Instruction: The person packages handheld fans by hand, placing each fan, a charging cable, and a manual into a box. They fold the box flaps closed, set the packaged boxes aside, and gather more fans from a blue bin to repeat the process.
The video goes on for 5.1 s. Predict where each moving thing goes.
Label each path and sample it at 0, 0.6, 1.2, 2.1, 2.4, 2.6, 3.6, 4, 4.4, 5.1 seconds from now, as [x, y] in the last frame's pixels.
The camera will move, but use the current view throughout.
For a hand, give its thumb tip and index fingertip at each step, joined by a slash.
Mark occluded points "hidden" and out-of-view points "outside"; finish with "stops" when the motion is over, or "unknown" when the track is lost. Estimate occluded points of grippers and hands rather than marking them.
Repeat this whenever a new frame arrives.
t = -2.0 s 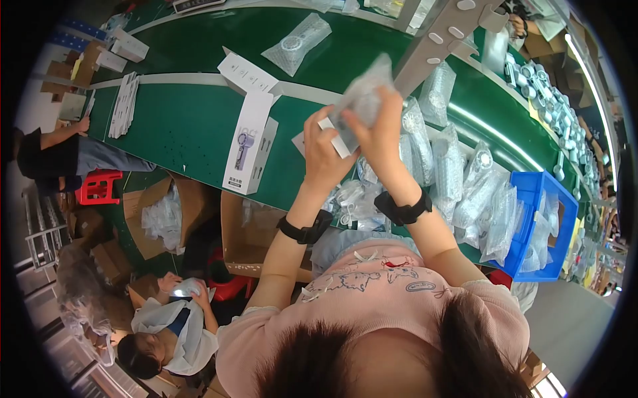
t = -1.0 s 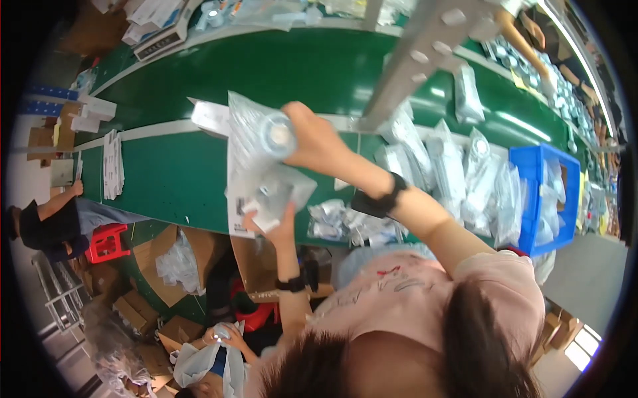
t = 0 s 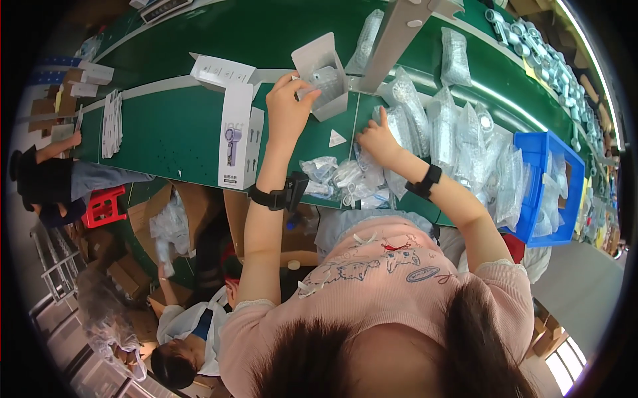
white fan box: [323, 85] [328, 79] [290, 36] [221, 16] stops
white fan box: [240, 141] [240, 141] [240, 141] [247, 137] [269, 135] [272, 135] [296, 108] [346, 100] [350, 103] [350, 103]
bubble-wrapped handheld fan: [325, 83] [319, 64] [314, 49] [247, 18] hidden hidden hidden hidden hidden hidden
bubble-wrapped handheld fan: [369, 38] [369, 38] [369, 38] [311, 41] [273, 58] [274, 66] [302, 107] [350, 105] [352, 105] [348, 98]
bubble-wrapped handheld fan: [455, 57] [455, 57] [455, 57] [455, 57] [455, 57] [455, 57] [367, 27] [486, 135] [493, 160] [493, 160]
bagged charging cable: [364, 154] [321, 99] hidden hidden hidden hidden hidden hidden hidden hidden
bagged charging cable: hidden hidden hidden hidden hidden hidden hidden hidden [348, 176] [355, 125]
left hand: [317, 95]/[307, 90] [314, 83]/[307, 77] [252, 124]/[231, 101] [268, 140]/[256, 109] [282, 137]/[249, 121] [288, 135]/[250, 127] [311, 134]/[275, 125] [346, 133]/[318, 108] [347, 121]/[335, 103] [334, 101]/[322, 102]
right hand: [369, 144]/[365, 139] [346, 116]/[330, 103] [298, 74]/[325, 29] [308, 26]/[320, 4] [296, 29]/[316, 15] [297, 44]/[326, 18] [389, 31]/[390, 9] [484, 144]/[499, 110] [397, 168]/[396, 140] [383, 128]/[375, 118]

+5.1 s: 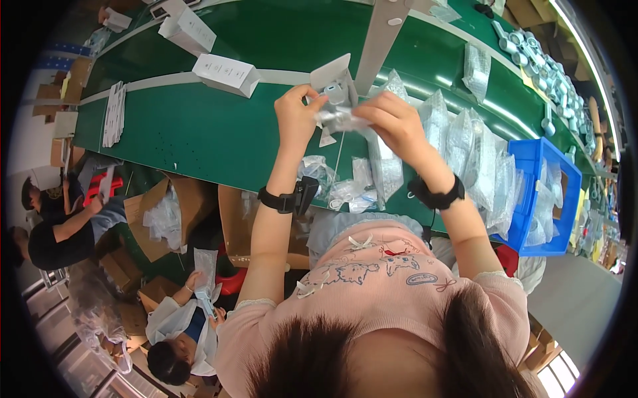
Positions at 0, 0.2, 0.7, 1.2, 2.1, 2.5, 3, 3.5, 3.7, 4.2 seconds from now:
white fan box: [335, 98] [331, 96] [323, 89] [290, 91] [205, 26] stops
white fan box: [226, 75] [226, 75] [226, 75] [207, 88] [262, 132] [290, 130] [346, 118] [356, 121] [293, 93] [292, 130]
bubble-wrapped handheld fan: [336, 95] [334, 93] [328, 90] [302, 99] [264, 8] [264, 8] hidden hidden hidden hidden
bubble-wrapped handheld fan: [477, 72] [477, 72] [477, 72] [477, 72] [477, 72] [467, 56] [454, 37] [378, 91] [286, 80] [294, 128]
bagged charging cable: [341, 120] [326, 105] [326, 110] hidden hidden hidden hidden hidden hidden hidden
left hand: [325, 99]/[313, 99] [322, 97]/[312, 99] [320, 96]/[312, 97] [211, 82]/[191, 89] [255, 124]/[242, 102] [306, 152]/[271, 114] [352, 137]/[317, 100] [366, 130]/[326, 102] [310, 100]/[258, 95] [309, 137]/[286, 121]
right hand: [370, 125]/[361, 114] [350, 113]/[334, 109] [344, 129]/[334, 111] [311, 131]/[320, 80] [369, 134]/[368, 127] [415, 31]/[420, 22] [484, 37]/[476, 22] [384, 88]/[393, 56] [361, 130]/[359, 112] [371, 170]/[361, 166]

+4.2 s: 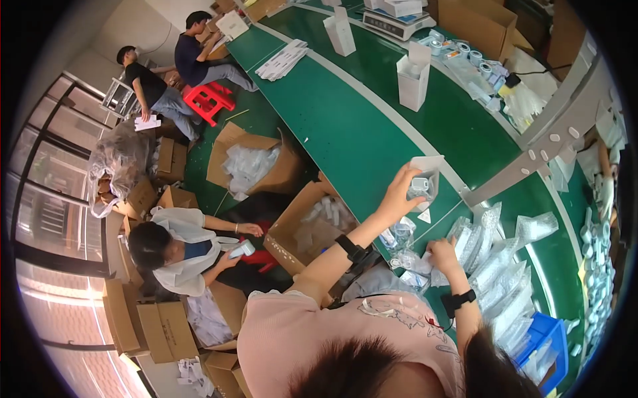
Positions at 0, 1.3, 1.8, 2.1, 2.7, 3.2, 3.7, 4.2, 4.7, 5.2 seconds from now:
white fan box: [423, 185] [455, 129] [457, 104] [457, 104] [457, 104] [457, 104] hidden hidden hidden hidden
bubble-wrapped handheld fan: [421, 185] [448, 130] hidden hidden hidden hidden hidden hidden hidden hidden
bubble-wrapped handheld fan: [535, 228] [516, 210] [535, 234] [515, 330] [482, 370] [490, 331] [505, 340] stops
left hand: [423, 199]/[418, 177] [438, 120]/[430, 118] [438, 123]/[427, 103] [406, 281]/[423, 248] [445, 239]/[463, 218] [462, 265]/[473, 238] [456, 242]/[466, 224] [528, 330]/[540, 323] [523, 358]/[521, 360] [519, 339]/[514, 341]
right hand: [434, 258]/[430, 250] [529, 202]/[542, 200] [547, 218]/[542, 210] [533, 321]/[547, 304] [500, 371]/[520, 366] [498, 317]/[518, 313] [524, 378]/[538, 376] [515, 344]/[531, 327] [479, 391]/[488, 375] [491, 392]/[499, 377]

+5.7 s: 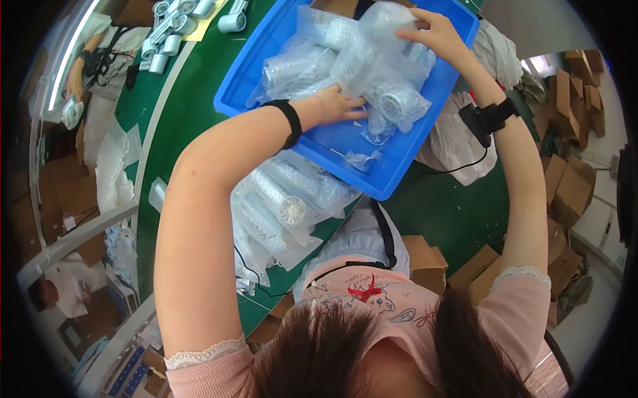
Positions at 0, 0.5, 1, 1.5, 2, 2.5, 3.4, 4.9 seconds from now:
white fan box: hidden hidden hidden hidden [176, 337] [192, 325] [202, 350] [180, 337]
bubble-wrapped handheld fan: [158, 194] [158, 194] [158, 194] [158, 194] [165, 210] [189, 213] [183, 296] [180, 335]
bunch of bagged charging cables: [352, 107] [373, 111] [397, 116] [223, 282] [249, 254] stops
left hand: [344, 114]/[365, 110] [342, 108]/[351, 104] [367, 142]/[378, 120] [231, 306]/[218, 305] [212, 302]/[192, 300] [201, 311]/[184, 318] [218, 319]/[197, 317] [192, 320]/[189, 321]
right hand: [401, 43]/[396, 20] [428, 81]/[432, 58] [436, 94]/[435, 73] [211, 268]/[198, 265] [155, 207]/[156, 195] [145, 216]/[140, 195] [171, 283]/[170, 271] [184, 320]/[169, 320]

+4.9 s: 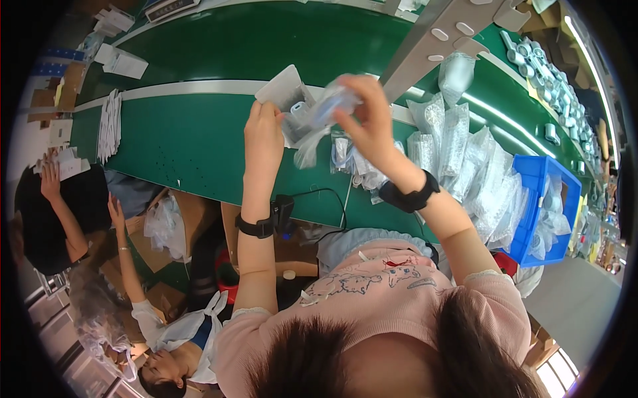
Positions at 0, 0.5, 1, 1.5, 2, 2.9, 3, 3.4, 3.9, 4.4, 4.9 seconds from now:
white fan box: [289, 107] [294, 108] [278, 120] [282, 117] [283, 25] [176, 42] stops
white fan box: hidden hidden [92, 160] [92, 160] [214, 95] [272, 119] [269, 114] [291, 96] [375, 161] [388, 187] [296, 104]
bubble-wrapped handheld fan: [298, 108] [299, 103] [290, 114] [296, 113] [285, 24] [270, 14] [270, 14] [270, 14] hidden hidden hidden
bubble-wrapped handheld fan: [455, 78] [455, 78] [455, 78] [455, 78] [455, 78] [455, 78] [393, 29] [394, 40] [456, 149] [533, 364] [301, 106]
bagged charging cable: [321, 121] [296, 121] [298, 125] [304, 125] hidden hidden hidden hidden hidden hidden hidden
left hand: [279, 117]/[276, 112] [280, 117]/[274, 117] [283, 118]/[275, 119] [293, 127]/[282, 118] [228, 113]/[223, 79] [301, 140]/[309, 105] [294, 130]/[302, 94] [293, 128]/[293, 92] [379, 182]/[350, 152] [376, 179]/[351, 165] [310, 121]/[263, 117]
right hand: [333, 112]/[338, 82] [305, 143]/[297, 125] [320, 154]/[310, 137] [328, 134]/[331, 92] [283, 55]/[310, 17] [419, 52]/[420, 34] [401, 49]/[400, 25] [398, 37]/[414, 28] [442, 110]/[441, 97] [411, 101]/[476, 87] [372, 128]/[371, 115]

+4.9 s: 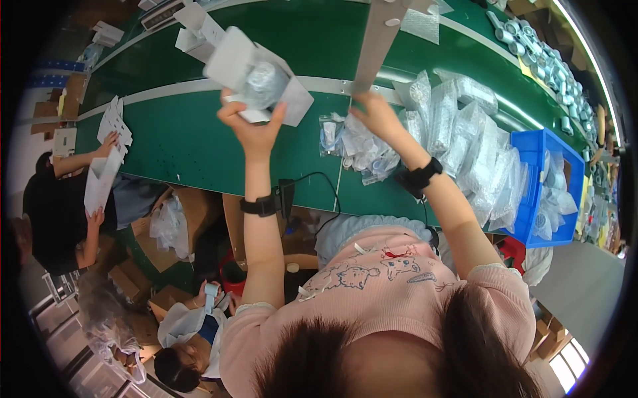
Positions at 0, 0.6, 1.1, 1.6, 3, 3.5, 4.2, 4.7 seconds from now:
white fan box: [261, 85] [248, 91] [235, 86] [279, 31] [270, 18] stops
white fan box: [102, 181] [102, 181] [102, 181] [102, 181] [312, 91] [368, 130] [276, 105] [296, 60]
bubble-wrapped handheld fan: [262, 84] [259, 95] [256, 90] [302, 48] [275, 13] hidden hidden hidden
bubble-wrapped handheld fan: [469, 91] [469, 91] [469, 91] [469, 91] [422, 56] [406, 124] [263, 96] [294, 57]
bagged charging cable: [359, 134] [346, 115] [270, 102] hidden hidden hidden hidden hidden
left hand: [287, 105]/[242, 104] [274, 112]/[262, 104] [254, 106]/[249, 109] [244, 76]/[226, 60] [322, 134]/[297, 101] [372, 163]/[340, 129] [302, 120]/[252, 110] [318, 88]/[274, 76]
right hand: [354, 111]/[353, 99] [345, 104]/[348, 93] [285, 121]/[268, 97] [296, 88]/[339, 56] [447, 72]/[438, 44] [447, 127]/[420, 102] [374, 103]/[372, 95] [337, 141]/[332, 130]

